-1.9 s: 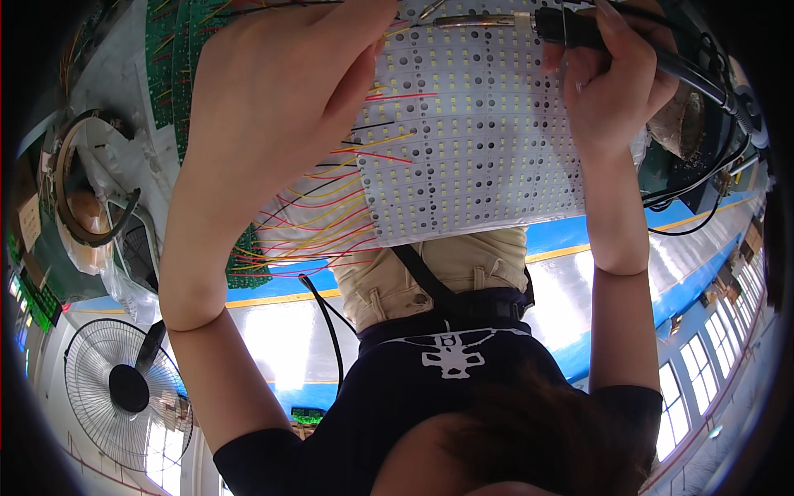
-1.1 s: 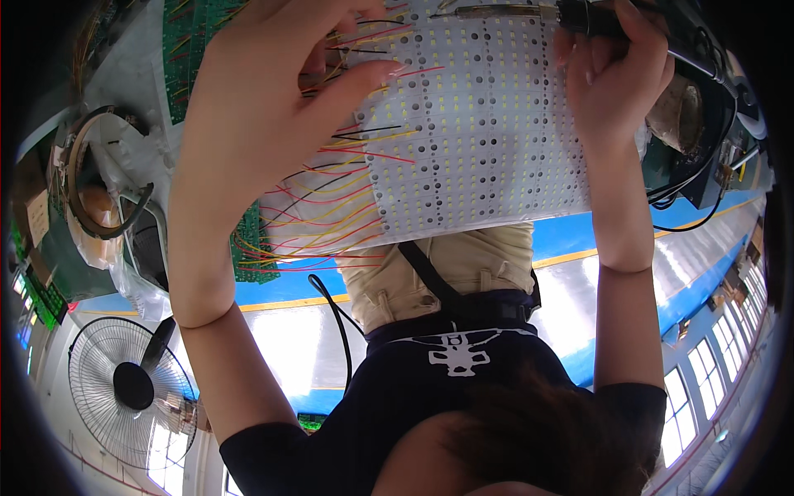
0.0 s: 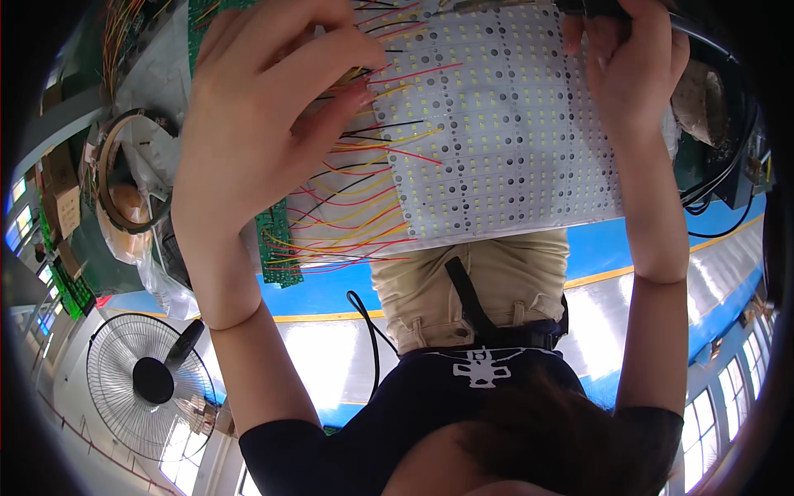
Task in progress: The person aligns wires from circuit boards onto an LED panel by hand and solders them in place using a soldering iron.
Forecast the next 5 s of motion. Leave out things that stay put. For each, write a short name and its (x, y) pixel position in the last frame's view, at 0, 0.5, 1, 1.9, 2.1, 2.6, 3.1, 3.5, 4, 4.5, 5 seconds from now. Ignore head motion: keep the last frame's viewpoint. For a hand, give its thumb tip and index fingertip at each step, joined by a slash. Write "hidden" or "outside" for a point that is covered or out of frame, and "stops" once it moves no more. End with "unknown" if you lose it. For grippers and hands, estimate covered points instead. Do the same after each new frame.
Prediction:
soldering iron with black handle: (589, 5) (586, 8) (576, 11) (574, 12) (574, 13) (575, 15) (575, 15) (572, 16) (577, 15) stops
thin red wire: (403, 77) (408, 67) (396, 48) (401, 54) (401, 53) (403, 54) (410, 55) (413, 54) (423, 52) (409, 54) (401, 38)
left hand: (355, 86)/(381, 56) (374, 76)/(384, 59) (366, 58)/(366, 50) (363, 61)/(370, 51) (365, 59)/(368, 50) (367, 61)/(370, 52) (387, 67)/(392, 50) (389, 63)/(418, 42) (389, 68)/(414, 52) (372, 51)/(394, 38) (355, 38)/(383, 23)
right hand: outside/(619, 4) outside/(617, 4) outside/(613, 11) outside/(614, 15) outside/(613, 14) outside/(622, 17) (638, 5)/(633, 24) outside/(616, 18) outside/(617, 16) outside/(619, 16) outside/(617, 9)

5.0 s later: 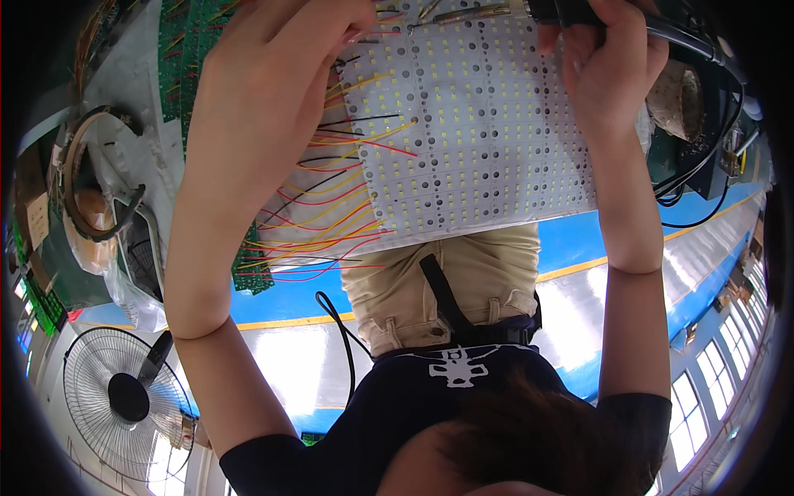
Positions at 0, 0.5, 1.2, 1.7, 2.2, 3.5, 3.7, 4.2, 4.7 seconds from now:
thin red wire: (376, 32) (378, 53) (381, 37) stops
left hand: (330, 30)/(361, 15) (352, 60)/(362, 42) (353, 43)/(361, 34) (358, 45)/(365, 35) (348, 42)/(356, 29) stops

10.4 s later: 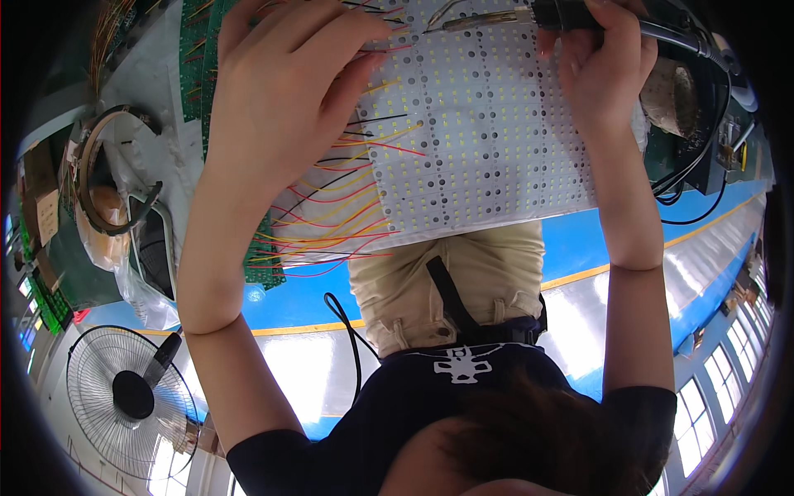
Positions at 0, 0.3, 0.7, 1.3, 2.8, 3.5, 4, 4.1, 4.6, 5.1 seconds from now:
thin red wire: (392, 48) (375, 48) stops
thin yellow wire: (376, 87) (376, 87) (376, 87) (376, 87) (363, 90) (350, 99) (367, 90) (353, 97) (365, 92) (359, 97)
left hand: (370, 57)/(384, 37) (308, 69)/(330, 27) (229, 104)/(230, 86) (243, 145)/(249, 115) (248, 129)/(252, 113) (237, 131)/(238, 119) (250, 129)/(255, 118) (246, 133)/(251, 123) (268, 133)/(268, 125) (265, 130)/(266, 112)
right hand: outside/(594, 13) outside/(592, 10) (617, 29)/(615, 49) outside/(596, 15) (633, 46)/(628, 66) outside/(590, 17) outside/(583, 23) outside/(582, 18) outside/(595, 17) outside/(592, 15)

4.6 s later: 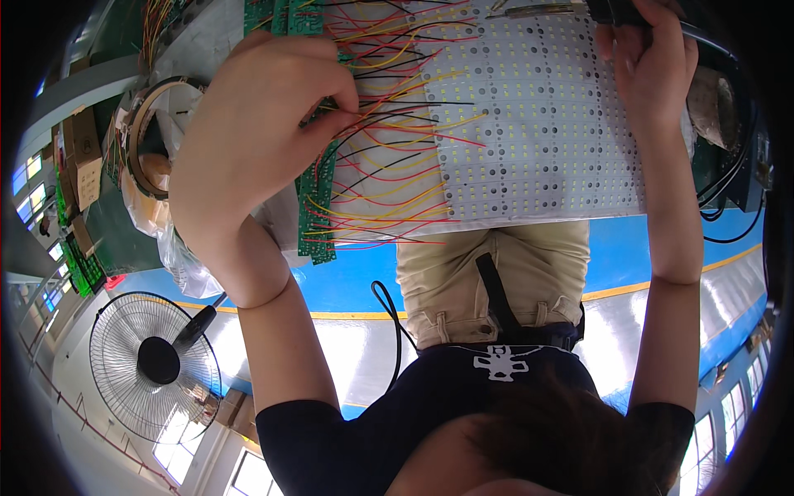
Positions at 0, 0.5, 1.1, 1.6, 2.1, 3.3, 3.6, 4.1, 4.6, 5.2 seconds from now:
soldering iron with black handle: (617, 11) (613, 10) (611, 16) (640, 15) (638, 41) (617, 40) stops
thin yellow wire: (429, 82) (424, 86) (449, 69) (462, 55) stops
left hand: (331, 115)/(332, 107) (328, 112)/(331, 93) (397, 79)/(406, 63) (421, 60)/(432, 48) (429, 67)/(436, 55) (441, 67)/(436, 66) stops
right hand: outside/(643, 24) outside/(639, 21) outside/(632, 17) outside/(666, 43) (675, 35)/(669, 60) (651, 23)/(650, 48) (647, 23)/(644, 45) (645, 22)/(645, 48) (651, 33)/(650, 36) (650, 29)/(657, 58)

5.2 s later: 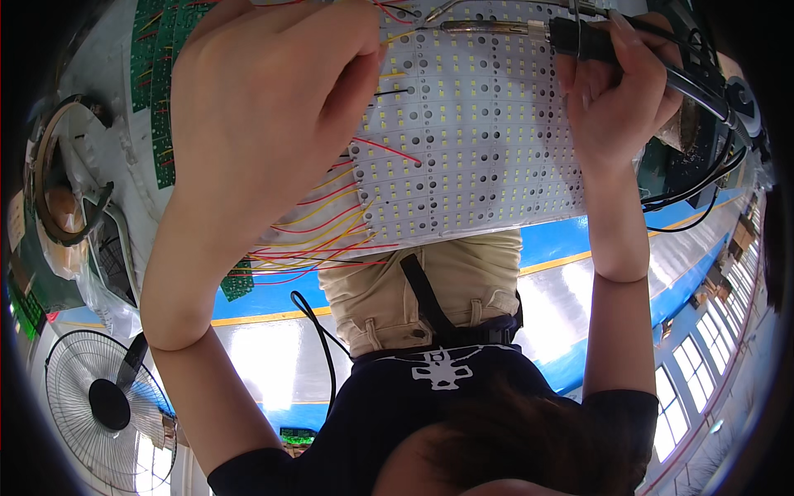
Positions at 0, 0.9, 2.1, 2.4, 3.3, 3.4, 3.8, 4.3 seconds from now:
thin yellow wire: (395, 38) (395, 38) (376, 45) stops
thin red wire: (385, 148) (385, 148) (385, 148) (364, 140) (385, 78) (386, 64) (385, 51) (387, 55)
left hand: (366, 52)/(353, 59) (361, 53)/(355, 59) (174, 143)/(196, 115) (199, 134)/(217, 108) (292, 97)/(308, 86) (307, 84)/(321, 73) (342, 65)/(349, 61) (345, 74)/(355, 66)
right hand: (626, 28)/(627, 58) (627, 38)/(618, 37) (570, 36)/(609, 12) (611, 40)/(610, 19) (626, 18)/(617, 42) (639, 21)/(632, 52) (607, 21)/(602, 44) (628, 29)/(620, 53)

